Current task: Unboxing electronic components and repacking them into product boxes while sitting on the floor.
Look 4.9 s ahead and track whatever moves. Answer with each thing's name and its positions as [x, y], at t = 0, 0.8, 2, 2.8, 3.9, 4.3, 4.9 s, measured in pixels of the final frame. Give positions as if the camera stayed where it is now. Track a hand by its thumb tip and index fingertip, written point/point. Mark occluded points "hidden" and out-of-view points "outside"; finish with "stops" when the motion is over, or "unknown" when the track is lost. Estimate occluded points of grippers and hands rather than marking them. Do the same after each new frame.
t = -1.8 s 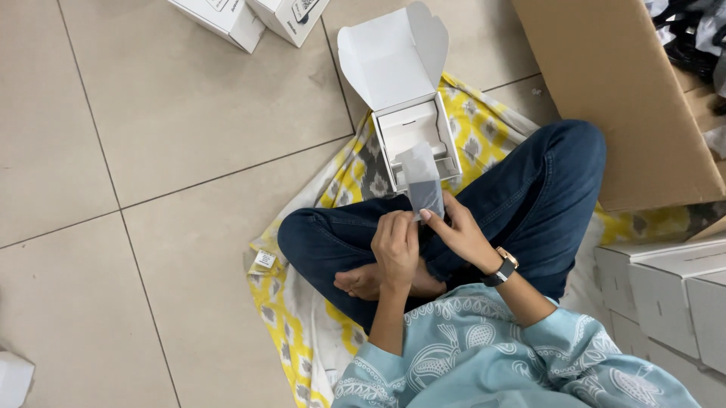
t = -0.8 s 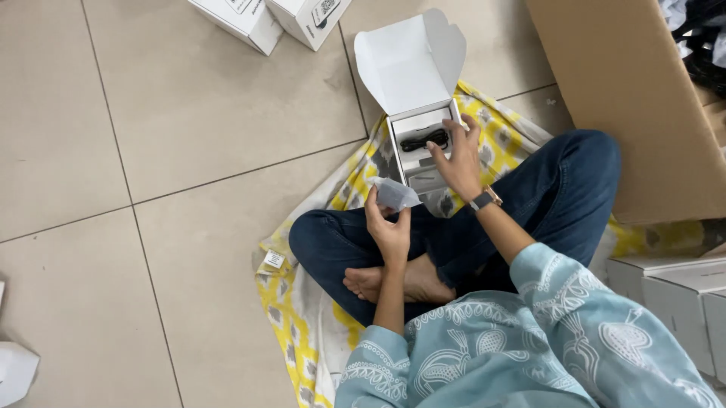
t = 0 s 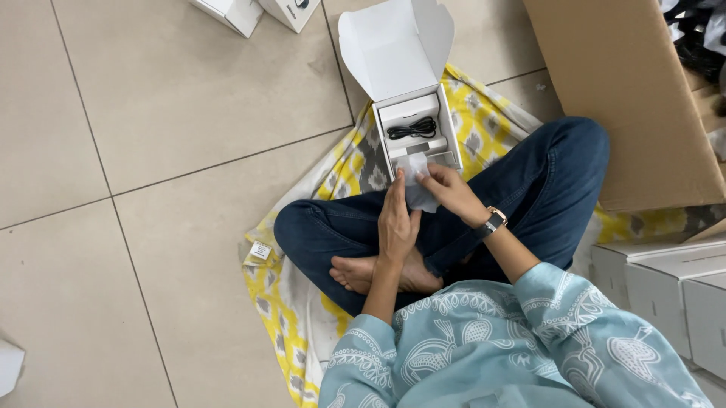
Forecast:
white JioVoiceBox product box: [413, 127] [418, 126] [408, 123] [407, 126] [404, 127] [405, 124] [415, 144]
black adapter in translucent sleeve: [417, 184] [407, 158] [409, 126] [411, 113] hidden hidden hidden
left hand: [418, 208]/[400, 172] [411, 172]/[386, 138] [408, 138]/[393, 116] [403, 125]/[401, 129] [366, 88]/[345, 75] [391, 152]/[369, 130] [401, 172]/[388, 153]
right hand: [418, 177]/[414, 180] [433, 166]/[435, 147] [423, 167]/[425, 147] [419, 167]/[452, 117] [423, 167]/[443, 118] [427, 162]/[457, 121] [445, 163]/[445, 156]

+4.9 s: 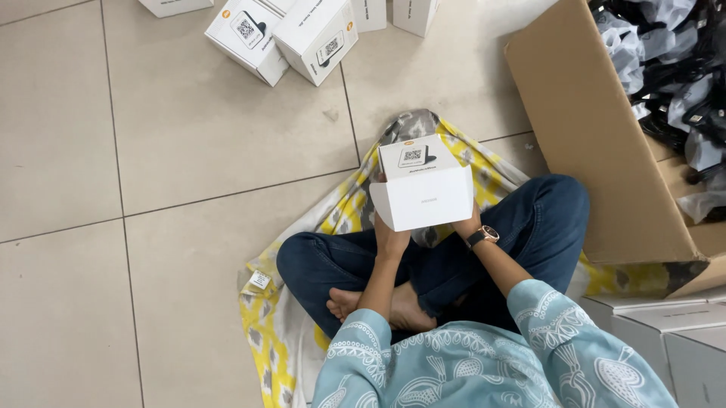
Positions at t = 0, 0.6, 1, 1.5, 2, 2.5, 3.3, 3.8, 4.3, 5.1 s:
white JioVoiceBox product box: [420, 181] [415, 191] [414, 188] [416, 185] [411, 179] [410, 173] [407, 174] [701, 227] outside hidden
left hand: [407, 203]/[396, 186] [366, 213]/[357, 197] [415, 213]/[378, 197] [423, 225]/[398, 205] [416, 225]/[382, 194] [403, 219]/[375, 194] [387, 202]/[380, 196] [640, 274]/[611, 207] outside [422, 230]/[416, 217]
right hand: [445, 203]/[445, 197] [471, 196]/[463, 171] [427, 194]/[449, 173] [432, 196]/[449, 203] [421, 218]/[435, 193] [423, 218]/[438, 192] [428, 198]/[437, 189] [680, 308]/[716, 284] outside [439, 204]/[451, 184]

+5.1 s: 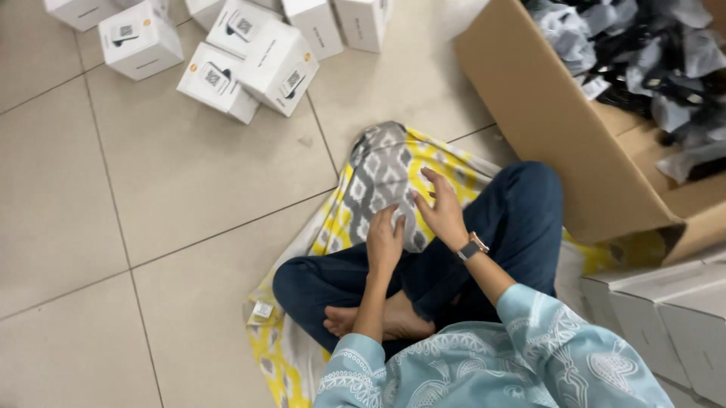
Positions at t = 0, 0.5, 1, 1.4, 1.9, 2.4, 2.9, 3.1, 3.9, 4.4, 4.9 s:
white JioVoiceBox product box: [278, 68] [278, 68] [285, 56] [295, 75] [354, 180] [387, 206] [393, 204] [397, 194] [403, 200] [402, 201] [390, 215]
left hand: [406, 219]/[399, 207] [348, 183]/[332, 173] [301, 87]/[248, 54] [304, 102]/[256, 79] [331, 208]/[331, 200] [339, 219]/[352, 213] [343, 213]/[359, 210] [352, 215]/[367, 211] [360, 217]/[356, 207] [360, 217]/[330, 215] [394, 265]/[407, 255]
right hand: [418, 190]/[427, 170] [381, 227]/[391, 165] [384, 230]/[395, 171] [383, 230]/[394, 171] [393, 199]/[398, 168] [445, 162]/[425, 157] [420, 195]/[414, 189] [428, 187]/[421, 185] [431, 184]/[425, 183] [429, 184]/[429, 169] [395, 154]/[392, 142]

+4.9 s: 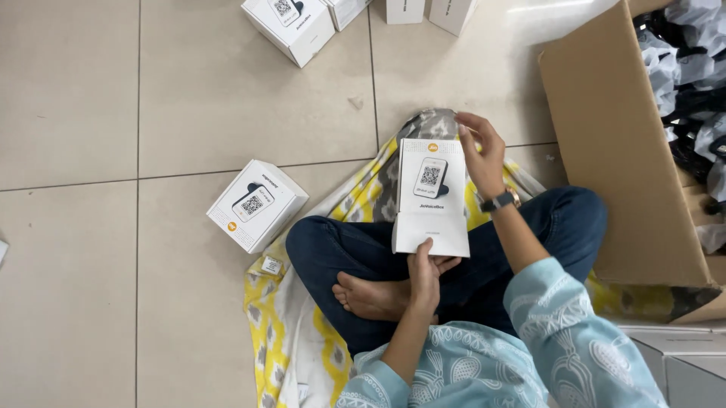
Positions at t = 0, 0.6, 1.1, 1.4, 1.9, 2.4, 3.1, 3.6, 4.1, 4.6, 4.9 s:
white JioVoiceBox product box: [431, 190] [434, 175] [427, 167] [425, 173] [424, 176] [425, 169] [425, 171] [430, 165] [429, 173] stops
left hand: [425, 238]/[436, 234] [434, 219]/[452, 218] [444, 142]/[430, 127] [439, 176]/[434, 148] [425, 194]/[421, 158] [424, 196]/[424, 195] [434, 196]/[425, 190] [444, 178]/[452, 167] [668, 194]/[675, 164] [654, 202]/[658, 168] [642, 204]/[653, 174]
right hand: [464, 125]/[462, 115] [447, 222]/[435, 218] [416, 223]/[419, 202] [415, 223]/[425, 197] [414, 224]/[423, 207] [415, 221]/[423, 220] [411, 221]/[423, 211] [426, 215]/[427, 202] outside [630, 82]/[655, 51] [638, 73]/[649, 65]

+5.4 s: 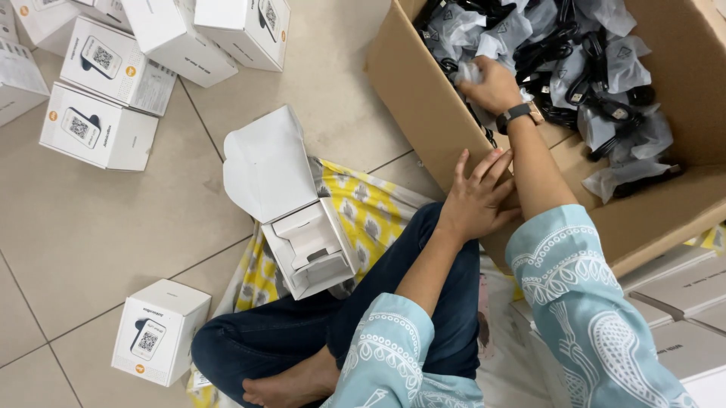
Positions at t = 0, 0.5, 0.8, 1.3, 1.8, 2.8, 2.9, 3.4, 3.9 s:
coiled black cable: hidden hidden hidden [504, 30] [324, 259] [283, 306] stops
black adapter in translucent sleeve: hidden hidden hidden [509, 75] [370, 276] [342, 351] [333, 350] [333, 312] [312, 346]
left hand: [522, 210]/[520, 171] [518, 209]/[518, 173] [518, 210]/[512, 178] [514, 215]/[513, 179] [319, 281]/[321, 259] [322, 339]/[310, 325] [308, 338]/[308, 323] [283, 344]/[291, 312] [290, 341]/[298, 325]
right hand: [463, 74]/[477, 63] [468, 91]/[481, 79] [462, 113]/[465, 98] [506, 57]/[502, 50] [370, 245]/[345, 254] [361, 317]/[319, 289] [359, 313]/[320, 296] [335, 320]/[342, 313] [327, 338]/[325, 330]

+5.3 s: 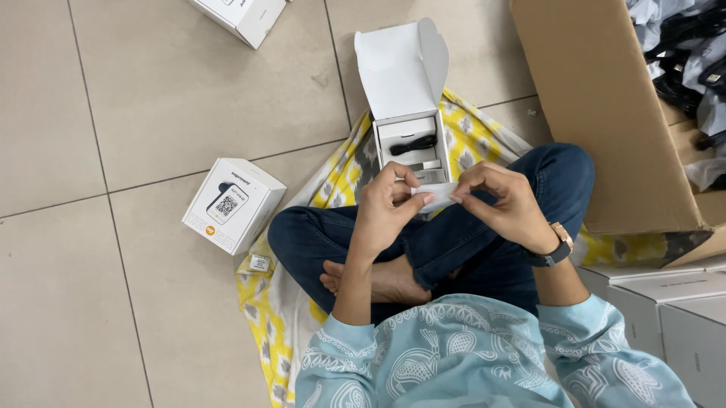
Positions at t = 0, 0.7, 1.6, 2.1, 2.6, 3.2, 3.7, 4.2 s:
black adapter in translucent sleeve: [438, 197] [442, 193] [425, 210] [430, 203] [440, 205] [432, 197] [414, 141] [412, 143]
left hand: [430, 195]/[415, 191] [423, 192]/[419, 160] [428, 207]/[420, 182] [414, 190]/[411, 175] [424, 196]/[426, 179] [439, 223]/[419, 180] [418, 155]/[409, 127] [408, 155]/[407, 130]
right hand: [461, 200]/[460, 193] [438, 225]/[428, 194] [437, 237]/[436, 221] [439, 234]/[431, 226] [446, 222]/[439, 218] [444, 221]/[441, 206] [419, 194]/[428, 154] [414, 198]/[429, 146]

